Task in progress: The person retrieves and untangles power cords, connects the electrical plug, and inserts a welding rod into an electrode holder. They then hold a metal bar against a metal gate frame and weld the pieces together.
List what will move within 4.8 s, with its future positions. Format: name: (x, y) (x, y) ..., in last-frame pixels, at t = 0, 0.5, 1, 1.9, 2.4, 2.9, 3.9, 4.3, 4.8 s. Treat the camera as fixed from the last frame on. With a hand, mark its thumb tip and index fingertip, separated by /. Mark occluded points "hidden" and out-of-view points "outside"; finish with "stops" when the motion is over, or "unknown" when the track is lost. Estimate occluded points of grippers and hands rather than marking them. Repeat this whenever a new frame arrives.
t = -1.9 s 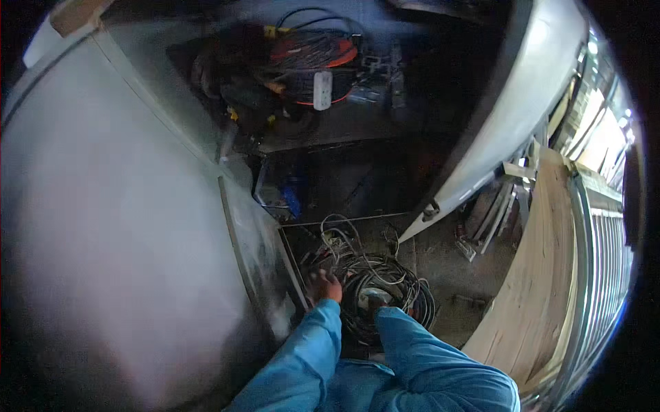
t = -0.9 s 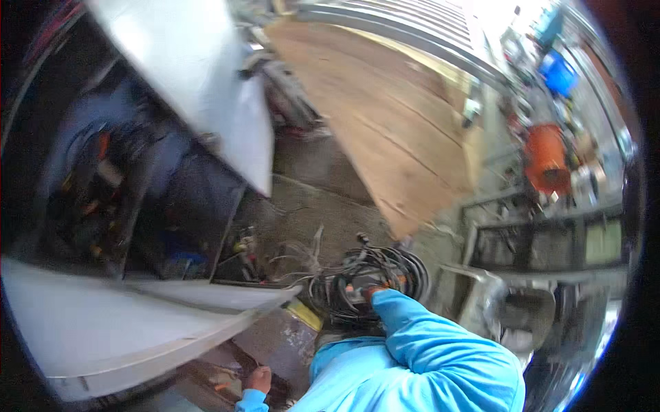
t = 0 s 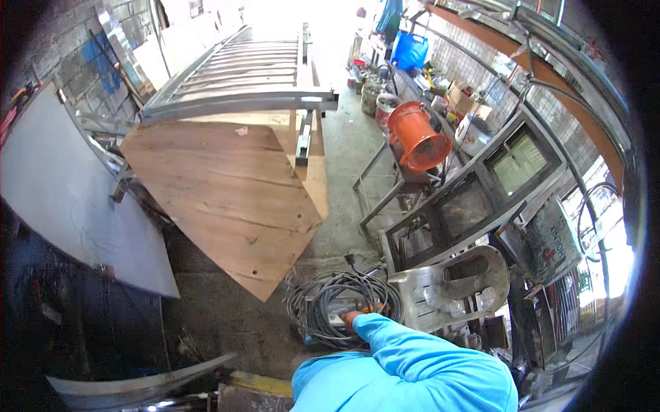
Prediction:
portable welding machine with coiled cables: (344, 312) (334, 282) (334, 239) (332, 173) (339, 145) (333, 142) (354, 126) (360, 130) (358, 105)
electrode holder with welding rod: hidden (355, 205) hidden hidden (336, 62) (340, 64) (379, 69) (360, 54) (337, 39)
left hand: outside outside outside (290, 113)/(281, 114) unknown
right hand: (347, 326)/(342, 317) (341, 293)/(337, 291) unknown

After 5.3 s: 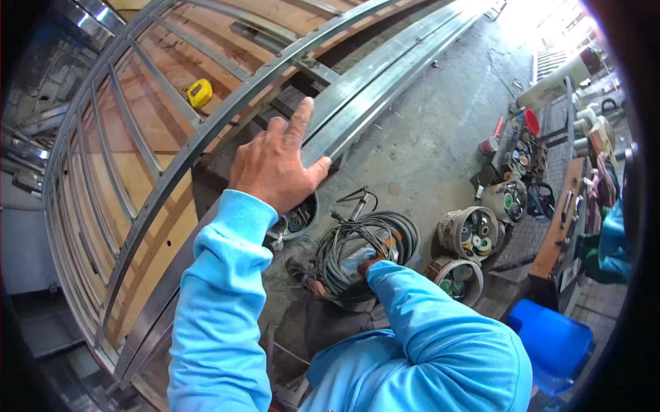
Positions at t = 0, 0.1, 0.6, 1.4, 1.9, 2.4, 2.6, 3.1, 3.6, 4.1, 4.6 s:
portable welding machine with coiled cables: (365, 255) (368, 253) (359, 238) (364, 213) stops
grey power cord with plug: (294, 250) (299, 259) (313, 250) (334, 235) (337, 241) (330, 283) (339, 298) (385, 300) (386, 301) (387, 302) (343, 363)
electrode holder with welding rod: (359, 208) (348, 202) (358, 178) (367, 154) (390, 151) hidden hidden hidden hidden hidden hidden
left hand: (327, 158)/(310, 98) (329, 158)/(313, 99) (316, 167)/(314, 99) (321, 163)/(280, 101) (330, 162)/(292, 97) (322, 151)/(310, 92) (319, 153)/(309, 103) unknown
right hand: (362, 271)/(361, 270) (361, 271)/(360, 269) (359, 252)/(358, 252) (349, 240)/(349, 238) (375, 220)/(377, 217) (336, 316)/(332, 308) (352, 334)/(345, 323) (401, 319)/(396, 305) (400, 317)/(397, 304) (402, 318)/(400, 307) (372, 402)/(360, 382)

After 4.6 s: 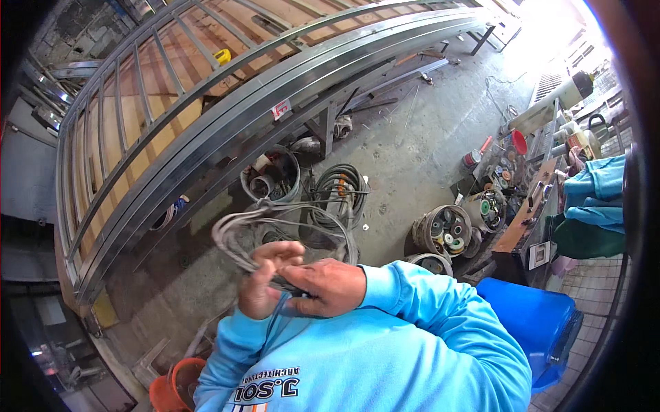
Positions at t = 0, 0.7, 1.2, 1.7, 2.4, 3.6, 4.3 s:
grey power cord with plug: (273, 242) (100, 386) (70, 301) (200, 312) outside (175, 338) (214, 291)
right hand: (298, 306)/(289, 279) (317, 250)/(312, 234) (275, 293)/(278, 293) (335, 146)/(323, 143) (303, 234)/(302, 227) (246, 321)/(233, 311) (216, 288)/(224, 293)

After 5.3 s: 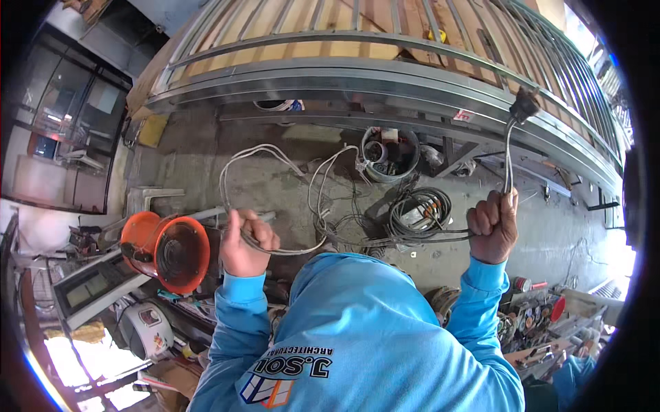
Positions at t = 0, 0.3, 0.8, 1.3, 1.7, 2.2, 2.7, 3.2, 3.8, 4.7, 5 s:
grey power cord with plug: (330, 235) (358, 190) (370, 182) (327, 184) (288, 222) (214, 267) (185, 327) (229, 233) (129, 331) (142, 383) (144, 389)
left hand: (231, 212)/(253, 213) (340, 258)/(347, 218) (331, 213)/(323, 206) (331, 243)/(350, 239) (284, 255)/(266, 244) (102, 284)/(109, 282) (82, 371)/(90, 366) (295, 296)/(277, 298) (130, 374)/(128, 374) (132, 397)/(136, 381) (138, 397)/(139, 383)
right hand: (510, 197)/(505, 194) (423, 192)/(413, 205) (373, 224)/(375, 226) (331, 235)/(327, 224) (310, 232)/(298, 244) (376, 214)/(364, 211) (359, 211)/(369, 194) (222, 187)/(218, 195) (130, 333)/(128, 326) (145, 383)/(137, 377) (146, 389)/(139, 385)

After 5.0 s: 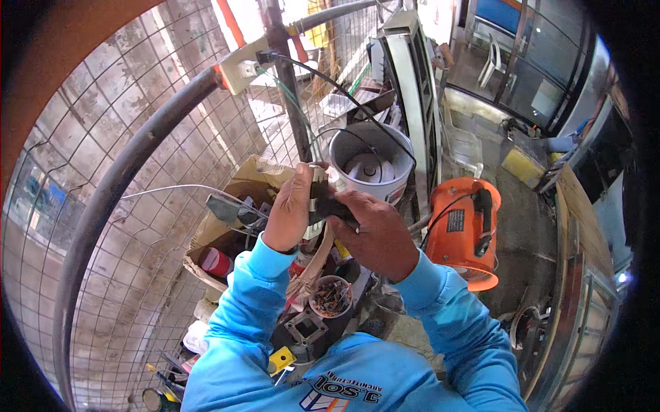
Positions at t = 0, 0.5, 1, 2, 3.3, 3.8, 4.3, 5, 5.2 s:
grey power cord with plug: (332, 209) (435, 400) stops
left hand: (301, 165)/(329, 172) (274, 152)/(273, 147) (556, 193)/(553, 161) unknown
right hand: (336, 220)/(341, 197) (310, 215)/(318, 203) (403, 375)/(402, 373) outside outside outside outside outside outside

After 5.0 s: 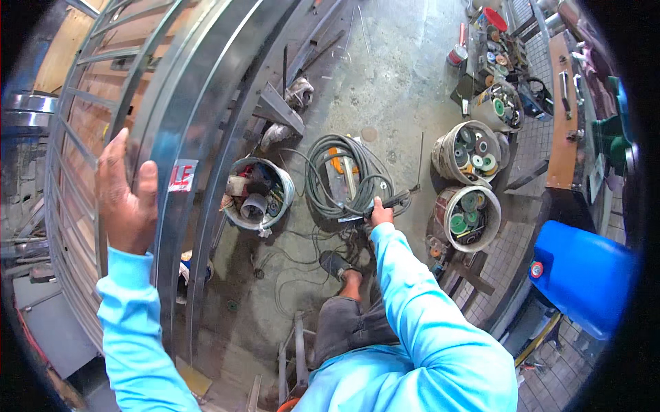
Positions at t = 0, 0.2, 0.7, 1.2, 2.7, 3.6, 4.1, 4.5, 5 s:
electrode holder with welding rod: (392, 202) (396, 205) (380, 193) (357, 186) (330, 227) (293, 252) (305, 251) (287, 257) (300, 261)
black ground cable with metal hook: (384, 175) (384, 175) (384, 175) (384, 175) (386, 57) (383, 46) (429, 108) (415, 171) (418, 90)
left hand: (146, 165)/(124, 131) (256, 260)/(233, 226) (309, 204)/(301, 207) (337, 206)/(332, 201) (352, 223)/(344, 215) (300, 256)/(294, 253) (329, 243)/(327, 243) (309, 256)/(311, 258) (324, 257)/(323, 258)
right hand: (378, 197)/(378, 205) (383, 197)/(377, 210) (368, 197)/(368, 198) (344, 178)/(353, 194) (387, 51)/(389, 52) (389, 36)/(387, 38) (428, 103)/(427, 106) (420, 166)/(417, 166) (432, 85)/(428, 86)

